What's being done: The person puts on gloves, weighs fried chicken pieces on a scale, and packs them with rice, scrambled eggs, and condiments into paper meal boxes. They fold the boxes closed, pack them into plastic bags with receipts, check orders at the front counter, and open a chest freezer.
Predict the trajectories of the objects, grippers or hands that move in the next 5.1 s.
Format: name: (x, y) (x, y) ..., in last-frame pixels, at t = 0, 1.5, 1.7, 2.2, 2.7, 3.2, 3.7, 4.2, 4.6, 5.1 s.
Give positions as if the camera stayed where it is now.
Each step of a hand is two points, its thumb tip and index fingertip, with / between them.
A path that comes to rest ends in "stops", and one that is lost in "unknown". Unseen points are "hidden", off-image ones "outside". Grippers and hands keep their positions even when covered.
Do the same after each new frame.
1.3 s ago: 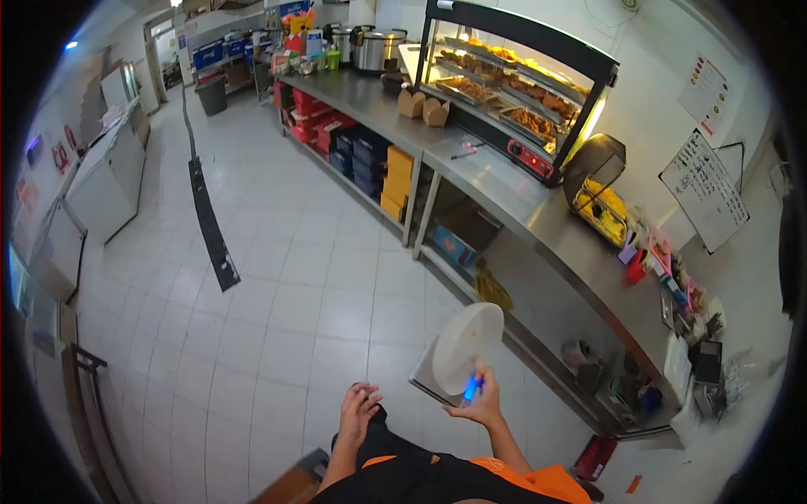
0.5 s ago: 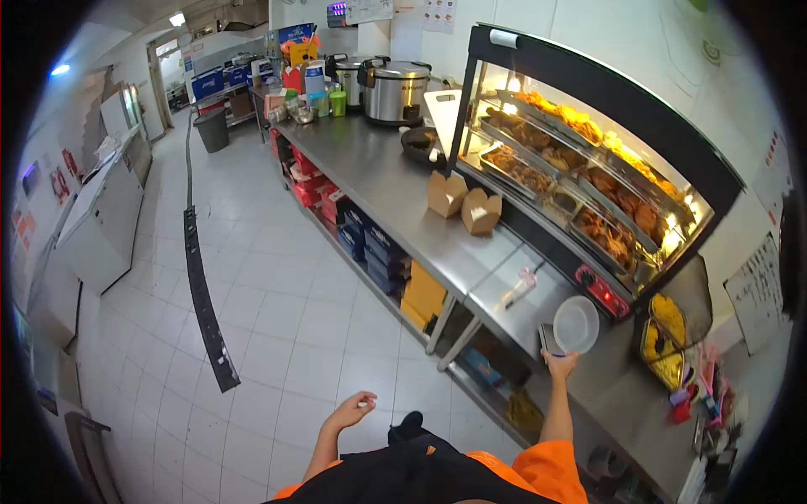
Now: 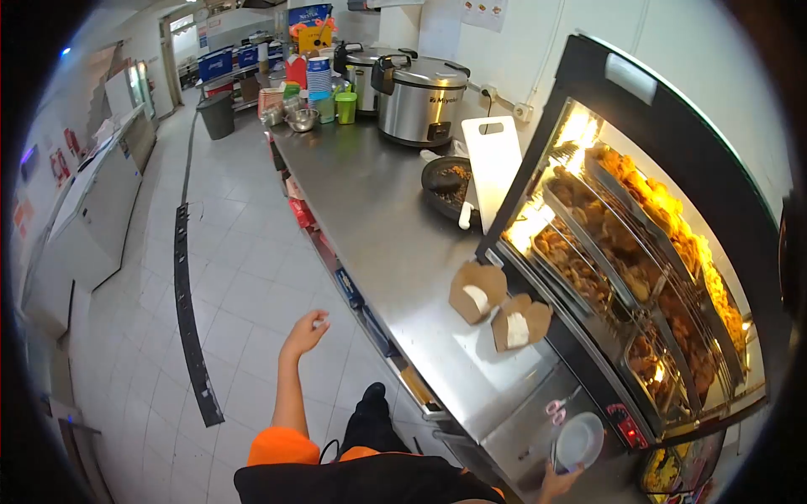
left hand: (327, 324)/(325, 314) (450, 213)/(450, 209) (469, 316)/(479, 313) (533, 461)/(548, 464) (600, 450)/(610, 448) (611, 479)/(619, 476) (606, 501)/(612, 498) outside (639, 464)/(650, 444) (633, 485)/(645, 479)
right hand: (553, 463)/(581, 463) (460, 235)/(479, 220) (489, 302)/(528, 313) (582, 449)/(585, 434) (638, 456)/(639, 425) (647, 470)/(656, 453) (664, 468)/(658, 455) (667, 478)/(675, 455) (679, 486)/(684, 455) (673, 485)/(680, 456)

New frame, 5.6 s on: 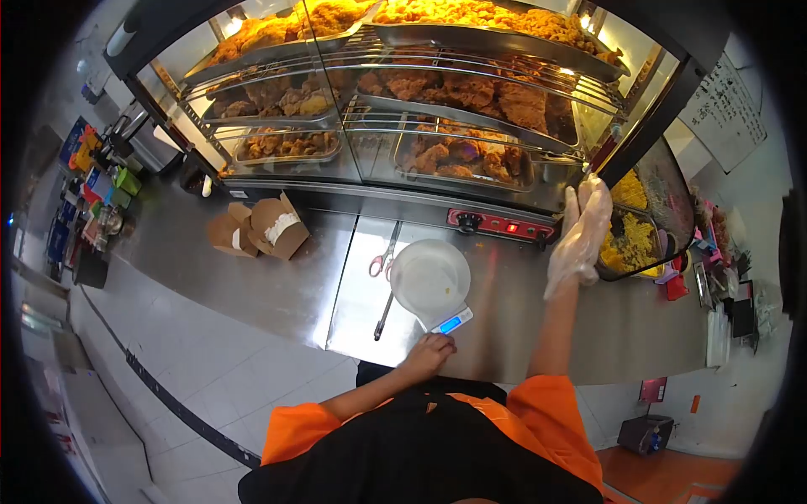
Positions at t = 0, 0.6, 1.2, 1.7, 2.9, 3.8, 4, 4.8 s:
digital kitchen scale: (443, 314) (424, 298) stops
sliding glass warmer door: (477, 107) (441, 86) (254, 96) stops
left hand: (446, 356)/(452, 353) (407, 332)/(411, 329) (339, 338)/(343, 334) (322, 334)/(325, 330) (339, 326)/(345, 323) (324, 322)/(330, 320) (329, 319)/(335, 316) (356, 353)/(361, 349)
right hand: (605, 205)/(602, 182) (539, 164)/(559, 148) (516, 18)/(512, 14) (544, 8)/(541, 1) (579, 6)/(581, 0) outside outside (422, 262)/(408, 252)

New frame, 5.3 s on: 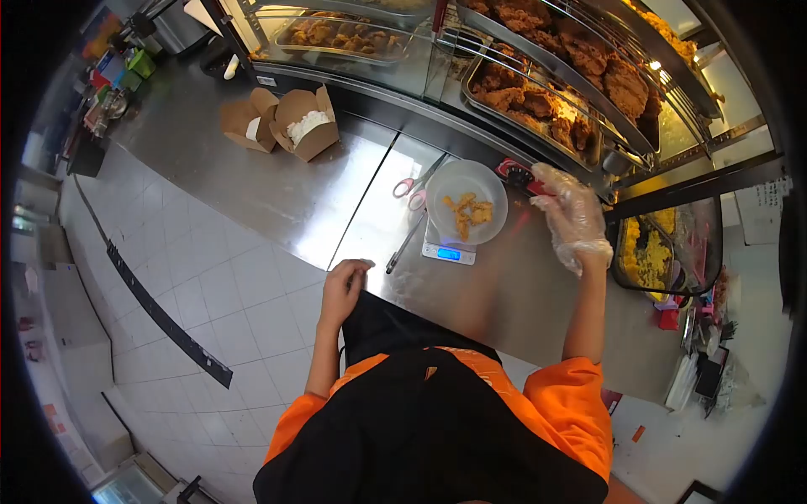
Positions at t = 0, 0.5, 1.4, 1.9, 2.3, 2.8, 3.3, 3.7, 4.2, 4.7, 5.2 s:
translucent plastic bowl: (465, 203) (465, 203) (263, 92) (325, 109) (448, 208) stops
left hand: (360, 272)/(367, 268) (400, 259)/(397, 240) (263, 117)/(244, 106) (297, 137)/(287, 123) (418, 212)/(413, 214) (404, 212)/(401, 210) (381, 217)/(387, 216) (386, 221)/(395, 222) (367, 225)/(376, 224) (377, 233)/(387, 233) (359, 232)/(369, 231)
right hand: (542, 201)/(541, 174) (702, 88)/(704, 74) (679, 68)/(679, 58) (655, 29)/(660, 24) (658, 16)/(662, 11) (680, 25)/(683, 18) (693, 43)/(693, 37) (688, 43)/(687, 38) (706, 32)/(698, 20) (459, 215)/(455, 208) (500, 214)/(493, 194)

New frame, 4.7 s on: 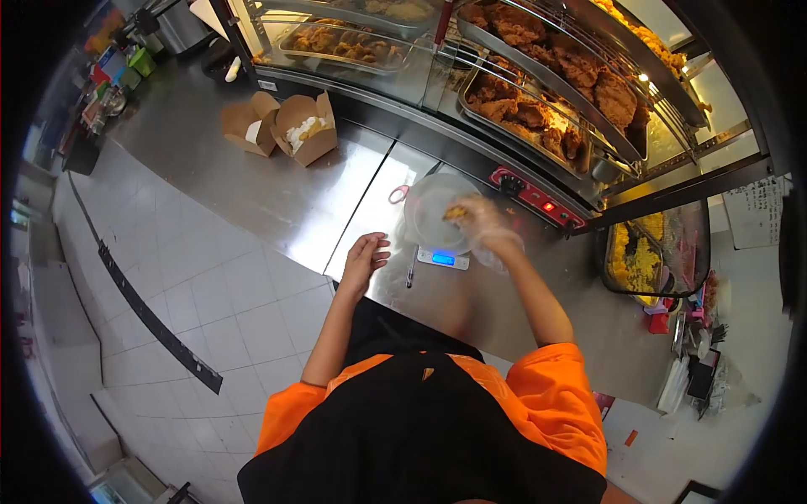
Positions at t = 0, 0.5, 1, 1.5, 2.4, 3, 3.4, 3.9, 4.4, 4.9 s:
translucent plastic bowl: (441, 210) (441, 210) (446, 214) (443, 215) (215, 97) (251, 100) (429, 212) (453, 215) stops
sliding glass warmer door: (353, 40) (353, 40) (353, 40) (353, 40) (353, 40) outside (451, 6) (567, 64) stops
left hand: (375, 237)/(384, 237) (356, 236)/(366, 235) (407, 223)/(397, 216) (407, 217)/(402, 217) (215, 124)/(200, 120) (222, 133)/(222, 124) (400, 215)/(400, 219) (423, 222)/(415, 205) (285, 123)/(262, 102) (157, 93)/(146, 95)
right hand: (454, 220)/(450, 214) (494, 219)/(487, 200) (488, 222)/(481, 206) (477, 216)/(469, 206) (484, 193)/(485, 180) (416, 15)/(418, 2) (535, 58)/(530, 47) (659, 181)/(666, 173) (288, 24)/(369, 8) (153, 140)/(150, 112)

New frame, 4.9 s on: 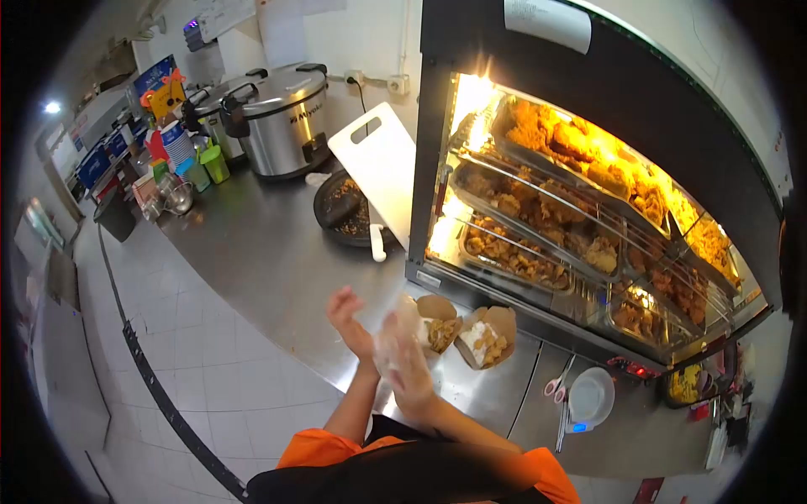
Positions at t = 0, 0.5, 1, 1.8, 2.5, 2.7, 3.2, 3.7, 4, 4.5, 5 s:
brown paper meal box: (434, 325) (434, 325) (426, 325) (590, 502) (669, 473) (681, 450) (695, 433) (697, 422) stops
brown paper meal box: (485, 338) (491, 333) (484, 331) (627, 471) (681, 468) (692, 442) (704, 422) (693, 422) stops
white paper receipt: (547, 21) (547, 21) (547, 21) (685, 322) (723, 445) (735, 421) (744, 400) (715, 405) (698, 406) (690, 406) (680, 405)
left hand: (373, 303)/(347, 295) (334, 213)/(313, 215) (370, 211)/(355, 194) (687, 342)/(699, 310) (711, 464)/(734, 430) (727, 440)/(743, 406) (741, 417)/(750, 387) (706, 404)/(706, 398) (702, 419)/(705, 406) (692, 408)/(692, 401) (693, 404)/(690, 403)
right hand: (387, 373)/(389, 342) (471, 349)/(481, 339) (457, 331)/(460, 327) (616, 483)/(621, 481) (683, 464)/(684, 465) (692, 435)/(692, 436) (703, 414)/(701, 412) (719, 384)/(717, 383) (700, 373)/(698, 372) (694, 358)/(692, 357) (698, 367)/(697, 361)

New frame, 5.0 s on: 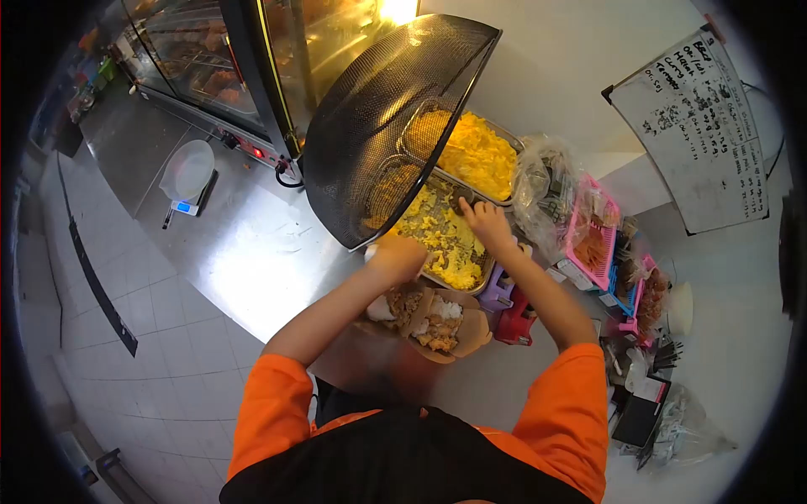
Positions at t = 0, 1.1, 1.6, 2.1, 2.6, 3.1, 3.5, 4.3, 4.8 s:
black serving scoop: (460, 202) (445, 267) (451, 264) (419, 200) (407, 248) (466, 251) (447, 315) (424, 187) (394, 226)
left hand: (412, 269)/(405, 265) (398, 268)/(385, 261) (406, 275)/(385, 264) (409, 262)/(381, 262) (409, 262)/(381, 261) (399, 273)/(380, 265) (400, 274)/(381, 267) (395, 254)/(380, 253) (387, 252)/(381, 256)
right hand: (482, 217)/(464, 196) (472, 286)/(453, 255) (454, 273)/(456, 268) (428, 226)/(427, 192) (431, 267)/(417, 237) (472, 258)/(463, 244) (471, 342)/(460, 316) (431, 213)/(437, 181) (399, 231)/(395, 202)

